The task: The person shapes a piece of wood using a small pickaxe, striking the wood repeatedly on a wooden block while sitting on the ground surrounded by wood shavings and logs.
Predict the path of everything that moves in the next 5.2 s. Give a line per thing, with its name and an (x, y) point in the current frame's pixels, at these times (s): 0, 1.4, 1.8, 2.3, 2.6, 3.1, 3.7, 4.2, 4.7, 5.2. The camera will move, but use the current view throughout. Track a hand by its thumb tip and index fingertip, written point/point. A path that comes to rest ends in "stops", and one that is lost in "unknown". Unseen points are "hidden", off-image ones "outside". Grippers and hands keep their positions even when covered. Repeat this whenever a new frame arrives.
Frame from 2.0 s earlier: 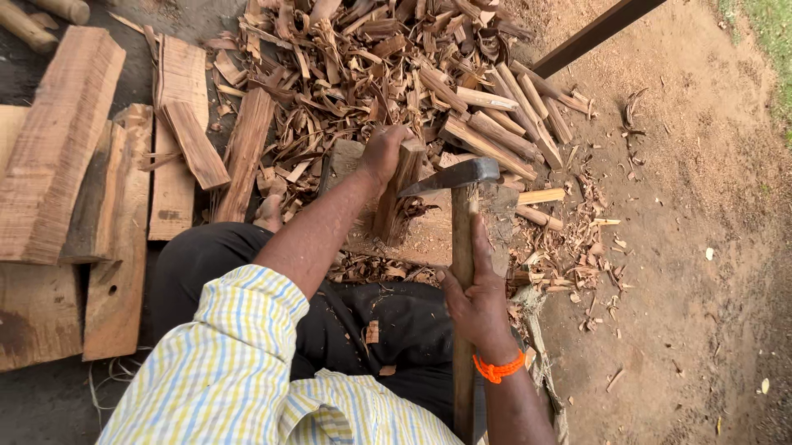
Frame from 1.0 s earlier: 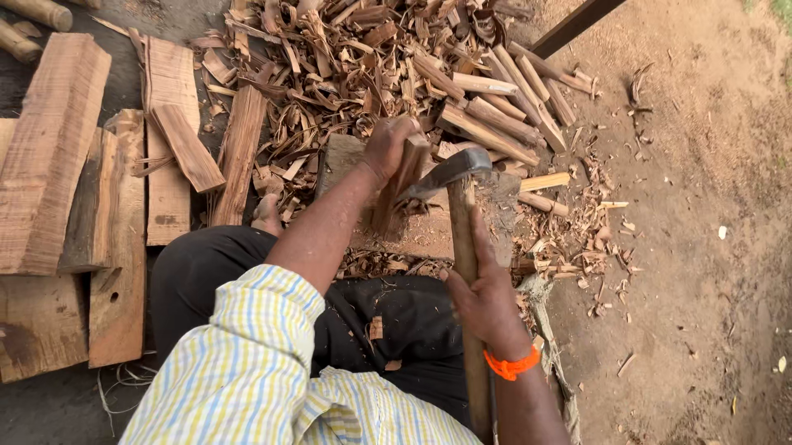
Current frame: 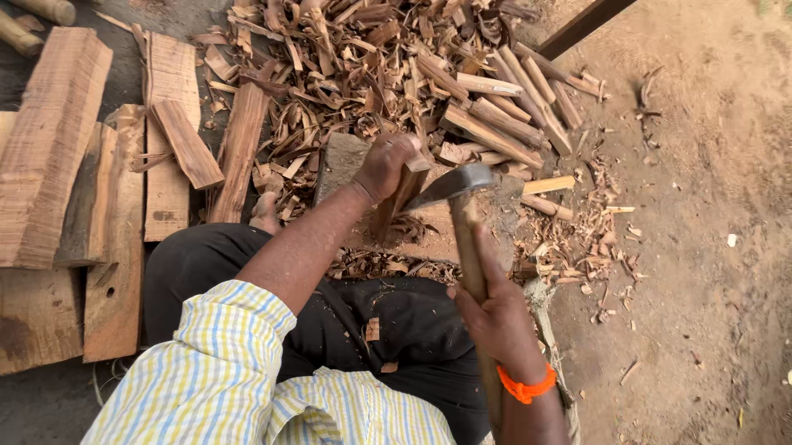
small pickaxe (adze) with wooden handle: (470, 251) (459, 247) (693, 384) (455, 240) (459, 248) (690, 400) (458, 250) (471, 238) (409, 245) (427, 246)
short reddish-brown wood piece: (401, 198) (400, 192) (400, 191) (403, 187) (404, 184) (411, 184) (421, 184) (406, 189) (330, 185) (375, 173)
left hand: (420, 148)/(418, 157) (407, 138)/(418, 153) (409, 141)/(416, 158) (417, 126)/(424, 145) (417, 115)/(423, 150) (401, 341)/(395, 297) (459, 147)/(451, 135) (440, 130)/(436, 142) (338, 117)/(345, 124) (376, 111)/(386, 121)
right hand: (453, 288)/(485, 218) (445, 285)/(469, 215) (472, 294)/(520, 220) (442, 281)/(471, 210) (442, 280)/(474, 211) (527, 291)/(597, 219) (442, 289)/(473, 228) (448, 264)/(484, 199) (406, 303)/(416, 237) (414, 298)/(433, 228)

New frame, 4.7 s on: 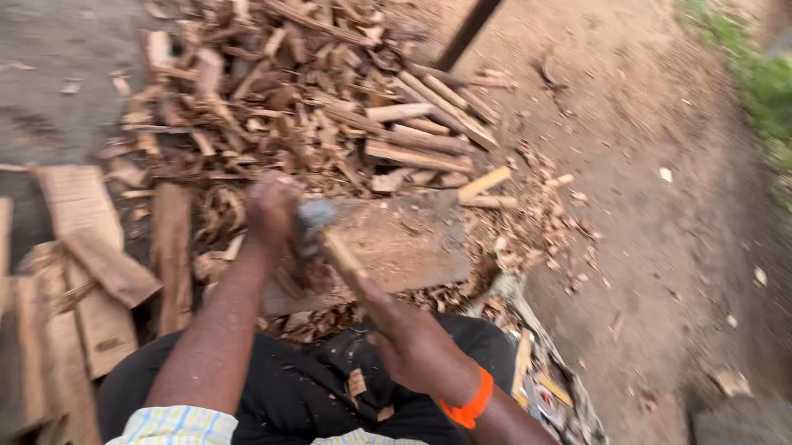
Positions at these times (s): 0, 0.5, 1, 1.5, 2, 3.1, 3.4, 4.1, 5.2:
small pickaxe (adze) with wooden handle: (361, 282) (378, 278) (596, 353) (396, 276) (589, 245) (502, 265) (490, 267) (617, 232) (443, 263)
short reddish-brown wood piece: (292, 245) (326, 224) (328, 221) (319, 219) (329, 223) (380, 221) (372, 221) (368, 234) (373, 238)
left hand: (284, 183)/(292, 187) (311, 170)/(323, 176) (321, 175)/(331, 180) (303, 162)/(311, 167) (328, 171)/(331, 179) (387, 167)/(397, 185) (364, 167)/(380, 182) (361, 188)/(379, 200) (377, 187)/(391, 199)
right hand: (375, 337)/(363, 273) (380, 331)/(376, 261) (460, 300)/(508, 223) (390, 319)/(400, 246) (499, 303)/(515, 262) (477, 313)/(526, 239) (470, 315)/(504, 243) (535, 309)/(612, 226) (428, 307)/(448, 235)

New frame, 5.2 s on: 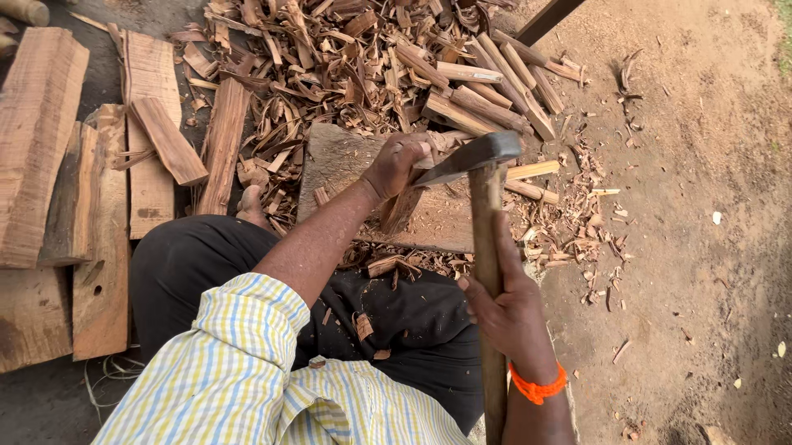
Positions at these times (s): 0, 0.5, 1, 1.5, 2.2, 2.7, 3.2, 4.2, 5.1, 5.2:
small pickaxe (adze) with wooden handle: (488, 241) (466, 250) (530, 236) (684, 240) (682, 242) (461, 254) (482, 250) (452, 263) (454, 255) (449, 250)
short reddish-brown wood piece: (405, 198) (407, 190) (411, 190) (409, 192) (407, 192) (413, 192) (414, 193) (419, 191) (419, 187) (415, 182)
left hand: (424, 145)/(432, 162) (415, 139)/(427, 154) (418, 141)/(433, 158) (422, 144)/(436, 158) (414, 140)/(430, 152) (423, 138)/(431, 153) (424, 142)/(433, 155) (428, 139)/(444, 152) (421, 133)/(434, 148) (412, 126)/(429, 139)
right hand: (461, 281)/(499, 214) (449, 290)/(470, 229) (498, 273)/(552, 207) (568, 289)/(664, 236) (593, 294)/(722, 252) (446, 296)/(469, 234) (462, 292)/(499, 234) (438, 294)/(460, 235) stops

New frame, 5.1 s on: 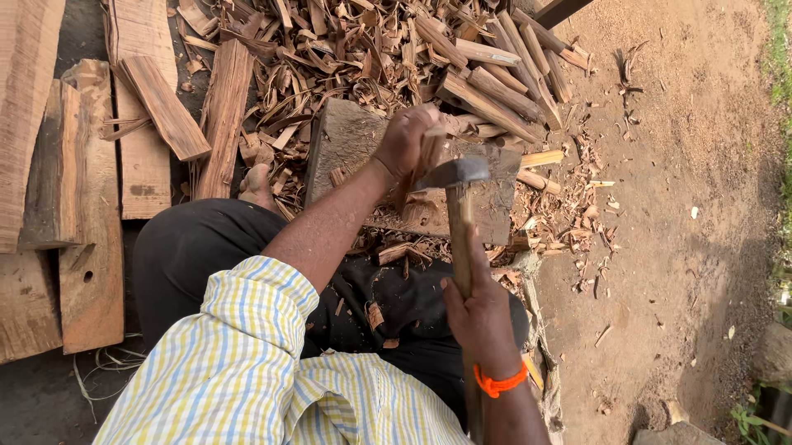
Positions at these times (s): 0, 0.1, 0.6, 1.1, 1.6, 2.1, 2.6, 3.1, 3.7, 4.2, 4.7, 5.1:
small pickaxe (adze) with wooden handle: (462, 247) (456, 241) (690, 243) (455, 249) (741, 313) (472, 250) (719, 257) (476, 242) (470, 256) (693, 248) (454, 252) (726, 325)
short reddish-brown wood piece: (421, 171) (418, 166) (420, 171) (415, 165) (419, 169) (404, 160) (414, 168) (414, 170) (412, 168) (413, 166) (406, 156) (411, 165)
left hand: (428, 114)/(439, 130) (420, 105)/(435, 120) (430, 115)/(442, 127) (418, 98)/(432, 123) (428, 119)/(438, 137) (395, 93)/(413, 109) (418, 113)/(429, 134) (423, 114)/(434, 133) (416, 103)/(432, 123) (418, 112)/(427, 130) (396, 91)/(417, 108) (413, 111)/(425, 130)
right hand: (446, 281)/(476, 220) (443, 280)/(471, 222) (607, 310)/(741, 263) (441, 285)/(469, 229) (658, 306)/(729, 271) (450, 284)/(488, 229) (607, 296)/(689, 267) (459, 286)/(489, 223) (449, 292)/(477, 232) (576, 306)/(679, 245) (438, 288)/(466, 230) (584, 310)/(681, 252)

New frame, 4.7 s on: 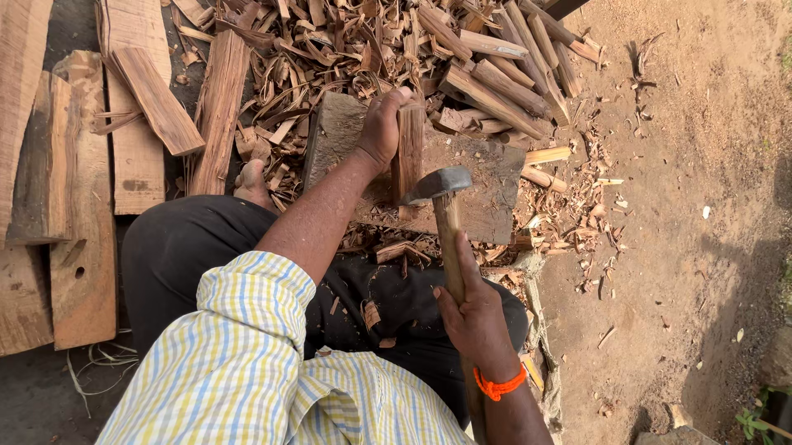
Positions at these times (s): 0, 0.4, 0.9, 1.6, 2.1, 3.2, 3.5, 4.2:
small pickaxe (adze) with wooden handle: (453, 253) (730, 334) (453, 244) (460, 253) (485, 239) (491, 253) (495, 253) (448, 256)
short reddish-brown wood piece: (407, 156) (411, 165) (405, 162) (398, 157) (392, 146) (344, 105) (356, 118) (358, 135)
left hand: (397, 90)/(418, 108) (414, 111)/(425, 130) (411, 103)/(425, 121) (393, 83)/(402, 105) (415, 143)/(388, 106) (310, 16)/(378, 54) (331, 38)/(390, 63) (348, 61)/(375, 83)
right hand: (437, 290)/(465, 231) (583, 315)/(684, 258) (439, 288)/(464, 225) (445, 292)/(472, 232) (476, 256)/(504, 219) (383, 281)/(384, 246) (464, 264)/(481, 232) (431, 285)/(457, 224)

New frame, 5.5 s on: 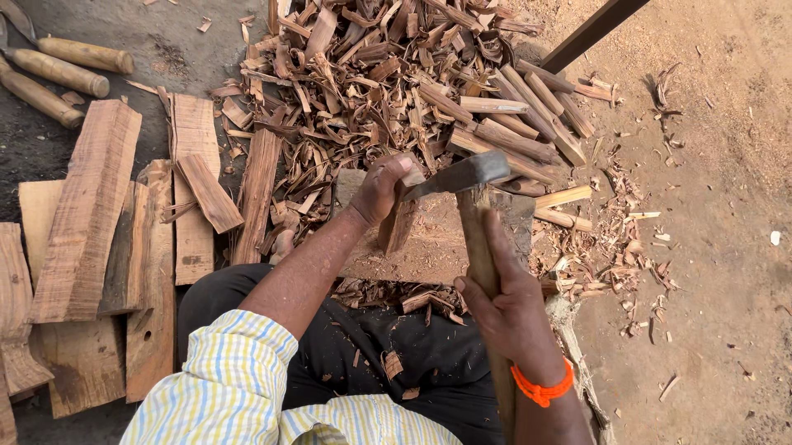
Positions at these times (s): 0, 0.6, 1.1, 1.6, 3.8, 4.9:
small pickaxe (adze) with wooden handle: (480, 253) (479, 257) (474, 252) (471, 258) (463, 257) (455, 260)
left hand: (407, 159)/(409, 182) (408, 165)/(414, 187) (397, 160)/(411, 180) (400, 154)/(411, 174) (403, 153)/(424, 167) (401, 143)/(420, 156)
right hand: (465, 286)/(498, 211) (457, 289)/(484, 212) (459, 286)/(485, 208) (454, 286)/(476, 210) (485, 282)/(495, 224) (456, 283)/(471, 211)

